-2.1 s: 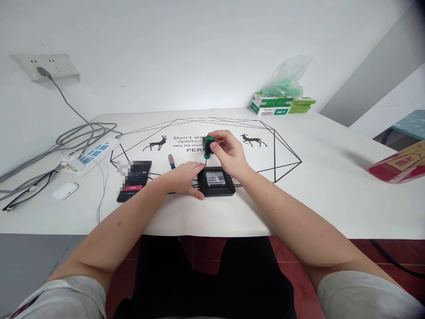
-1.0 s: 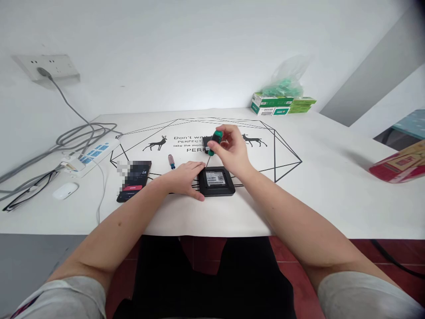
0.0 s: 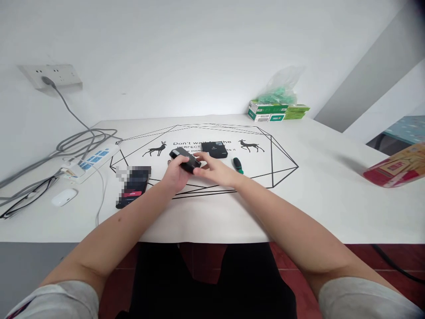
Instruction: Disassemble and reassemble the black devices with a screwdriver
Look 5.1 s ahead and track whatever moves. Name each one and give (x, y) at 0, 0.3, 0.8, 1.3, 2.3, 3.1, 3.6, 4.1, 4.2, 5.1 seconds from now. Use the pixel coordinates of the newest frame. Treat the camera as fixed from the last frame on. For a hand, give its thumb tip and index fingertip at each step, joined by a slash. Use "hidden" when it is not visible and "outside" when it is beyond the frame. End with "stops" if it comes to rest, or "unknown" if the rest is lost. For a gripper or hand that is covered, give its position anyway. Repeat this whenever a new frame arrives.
green and black screwdriver: (239, 168) (239, 168) (239, 168) (239, 168) (239, 168) (242, 168) (218, 150) (217, 151) stops
black square device: (185, 160) (186, 158) (191, 154) stops
black square device: (214, 149) (214, 149) (214, 149) (214, 149) (217, 150) (208, 180) stops
right hand: (193, 167)/(193, 156) (193, 168)/(192, 163) (202, 158)/(199, 160) (202, 157)/(208, 150) (213, 142)/(212, 147) (233, 160)/(236, 156) (213, 143)/(215, 133) (211, 147)/(213, 138) (212, 146)/(213, 138) (214, 144)/(219, 140)

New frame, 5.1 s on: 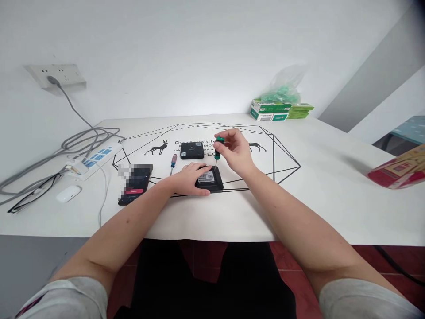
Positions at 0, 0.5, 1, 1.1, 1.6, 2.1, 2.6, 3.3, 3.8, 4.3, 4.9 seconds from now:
left hand: (209, 194)/(213, 167) (209, 194)/(213, 168) (209, 194)/(212, 167) (209, 194)/(212, 167) (209, 194)/(210, 167) (209, 194)/(211, 167) (207, 194)/(211, 167) (204, 177)/(200, 161) (199, 169)/(193, 163) (197, 169)/(193, 165) (201, 171)/(199, 170)
right hand: (215, 143)/(221, 138) (221, 141)/(214, 138) (216, 142)/(219, 137) (212, 146)/(221, 138) (225, 141)/(216, 137) (211, 146)/(220, 137) (224, 143)/(216, 136) (215, 146)/(220, 137) (223, 142)/(215, 137) (214, 146)/(220, 134) (217, 141)/(227, 129)

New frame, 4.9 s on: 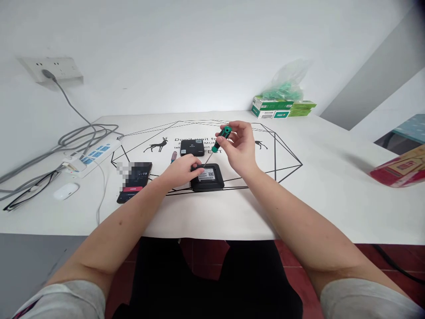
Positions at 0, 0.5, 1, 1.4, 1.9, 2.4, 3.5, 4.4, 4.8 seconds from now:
green and black screwdriver: (218, 144) (218, 144) (215, 147) (214, 149) (210, 151) (207, 154) (208, 153) stops
black square device: (207, 177) (207, 177) (213, 181) (216, 183) stops
left hand: (201, 168)/(199, 168) (182, 161)/(184, 163) (203, 197)/(201, 172) (208, 201)/(205, 169) (208, 203)/(208, 164) stops
right hand: (218, 138)/(228, 126) (218, 138)/(229, 128) (213, 142)/(223, 131) (211, 145)/(218, 133) (208, 150)/(211, 137) (213, 147)/(201, 139) (210, 146)/(208, 140) (211, 148)/(208, 140) (212, 149)/(210, 135)

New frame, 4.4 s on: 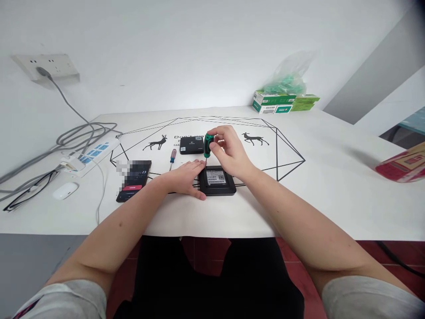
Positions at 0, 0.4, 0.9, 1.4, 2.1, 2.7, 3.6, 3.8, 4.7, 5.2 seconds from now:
right hand: (210, 146)/(207, 136) (211, 146)/(209, 132) (218, 141)/(205, 134) (208, 148)/(210, 131) (210, 147)/(206, 132) (209, 145)/(211, 129) (206, 148)/(206, 131) (208, 147)/(209, 129) (211, 146)/(208, 130) (212, 144)/(208, 129)

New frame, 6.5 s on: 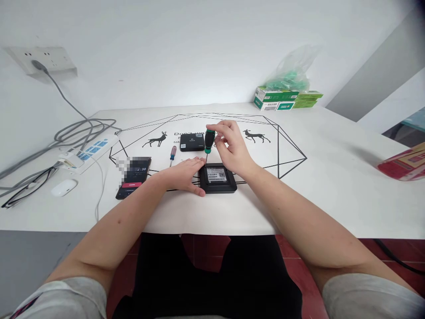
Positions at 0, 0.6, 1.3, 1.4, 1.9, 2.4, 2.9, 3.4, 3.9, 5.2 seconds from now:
left hand: (205, 197)/(208, 160) (206, 197)/(207, 160) (205, 197)/(207, 160) (205, 197)/(208, 160) (205, 196)/(207, 160) (206, 197)/(206, 160) (206, 196)/(208, 159) (205, 196)/(208, 160) (206, 196)/(207, 159) (206, 164)/(204, 168)
right hand: (217, 138)/(205, 130) (210, 143)/(212, 126) (211, 142)/(212, 126) (211, 142)/(211, 126) (209, 143)/(212, 126) (212, 140)/(216, 124) (211, 141)/(207, 126) (213, 140)/(208, 125) (211, 144)/(211, 131) (214, 138)/(221, 122)

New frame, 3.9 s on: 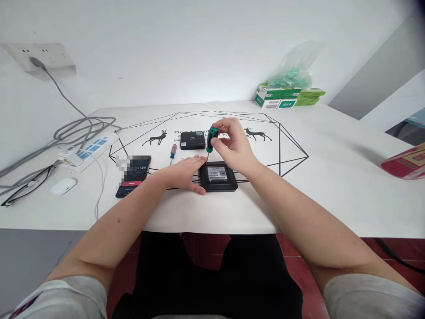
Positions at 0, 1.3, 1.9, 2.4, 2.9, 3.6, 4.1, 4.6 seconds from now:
green and black screwdriver: (211, 144) (216, 139) (216, 140) (216, 141) (213, 147) (209, 153) (207, 158) (208, 157)
left hand: (206, 195)/(208, 158) (207, 163)/(205, 167) (185, 155)/(186, 161) (198, 160)/(199, 157) (208, 193)/(213, 162) (209, 191)/(211, 162) stops
right hand: (212, 142)/(212, 129) (215, 136)/(223, 120) (215, 136)/(222, 121) (214, 138)/(220, 123) (211, 142)/(214, 128) (207, 151)/(209, 135) (202, 156)/(206, 141) (209, 149)/(206, 139)

